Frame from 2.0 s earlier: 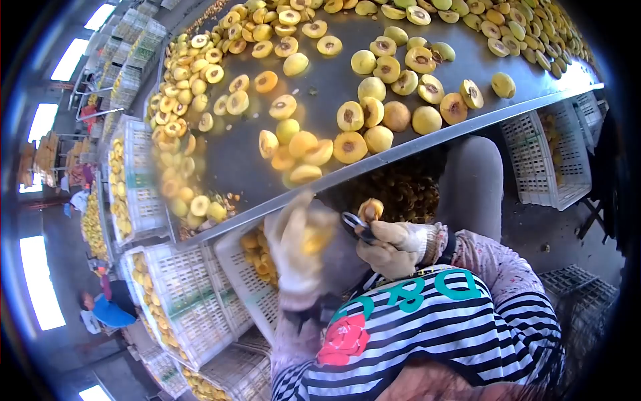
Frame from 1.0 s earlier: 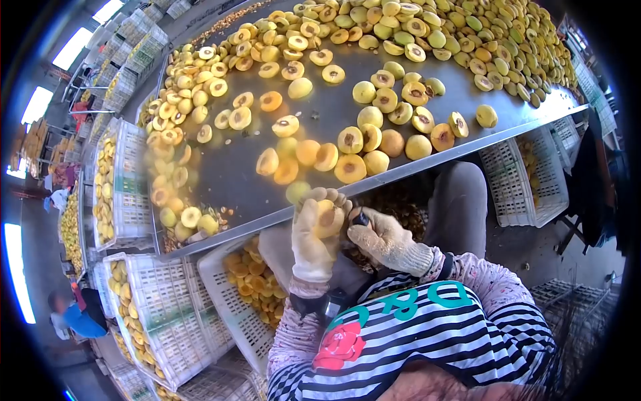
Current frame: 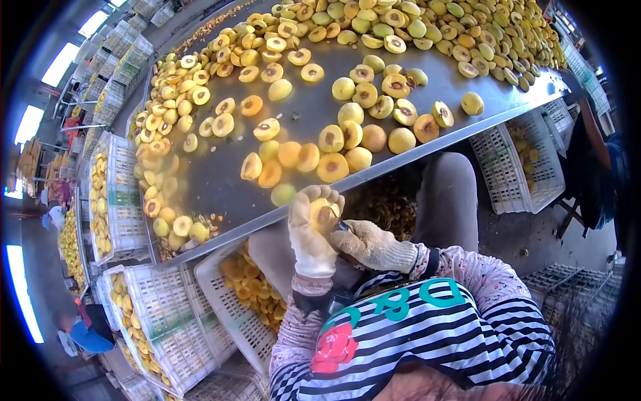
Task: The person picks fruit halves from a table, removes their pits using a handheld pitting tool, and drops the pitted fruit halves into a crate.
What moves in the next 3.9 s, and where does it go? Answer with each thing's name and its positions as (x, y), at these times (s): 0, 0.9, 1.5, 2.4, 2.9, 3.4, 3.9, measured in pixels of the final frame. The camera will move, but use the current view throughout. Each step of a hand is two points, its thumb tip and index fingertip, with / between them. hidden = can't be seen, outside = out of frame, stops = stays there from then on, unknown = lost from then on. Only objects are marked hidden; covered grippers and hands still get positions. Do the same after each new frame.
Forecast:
metal loop pitting tool: (335, 223) (326, 255) (361, 209) (340, 216) (336, 206) (368, 192) (345, 217)
yellow peach half: (324, 213) (317, 231) hidden hidden hidden hidden hidden
yellow-orange peach half: (251, 166) (251, 166) (251, 166) (251, 166) (296, 205) (346, 203) (328, 212)
left hand: (299, 196)/(315, 193) (296, 214)/(312, 202) (300, 183)/(276, 184) (232, 215)/(234, 211) (289, 197)/(282, 182) (332, 196)/(335, 195) (301, 195)/(315, 192)
right hand: (331, 237)/(333, 242) (343, 238)/(358, 271) (363, 220)/(377, 240) (342, 232)/(349, 244) (324, 224)/(325, 219) (352, 220)/(346, 201) (341, 232)/(338, 237)

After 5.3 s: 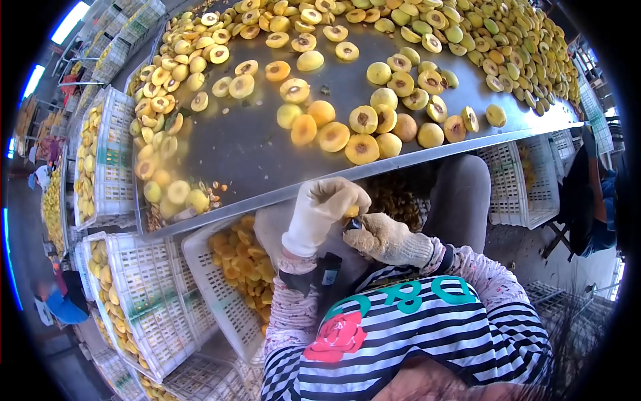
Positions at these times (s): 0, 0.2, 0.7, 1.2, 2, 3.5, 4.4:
metal loop pitting tool: (354, 224) (354, 222) (361, 229) (395, 231) (396, 212) (380, 203) (362, 213)
yellow-orange peach half: (351, 211) (355, 203) (364, 217) (401, 212) hidden hidden hidden
yellow-orange peach half: (334, 137) (334, 137) (334, 137) (334, 137) (334, 137) (334, 137) (357, 197)
pale yellow peach half: (288, 116) (288, 116) (288, 116) (288, 116) (290, 115) (308, 94) (308, 94)
left hand: (352, 195)/(360, 206) (345, 190)/(361, 192) (350, 191)/(367, 209) (385, 181)/(404, 204) (299, 128)/(286, 115) (290, 201)/(288, 196) (335, 176)/(354, 175)
right hand: (344, 232)/(354, 246) (351, 230)/(366, 252) (361, 241)/(374, 263) (404, 226)/(409, 259) (404, 224)/(397, 247) (385, 212)/(392, 238) (358, 224)/(356, 226)

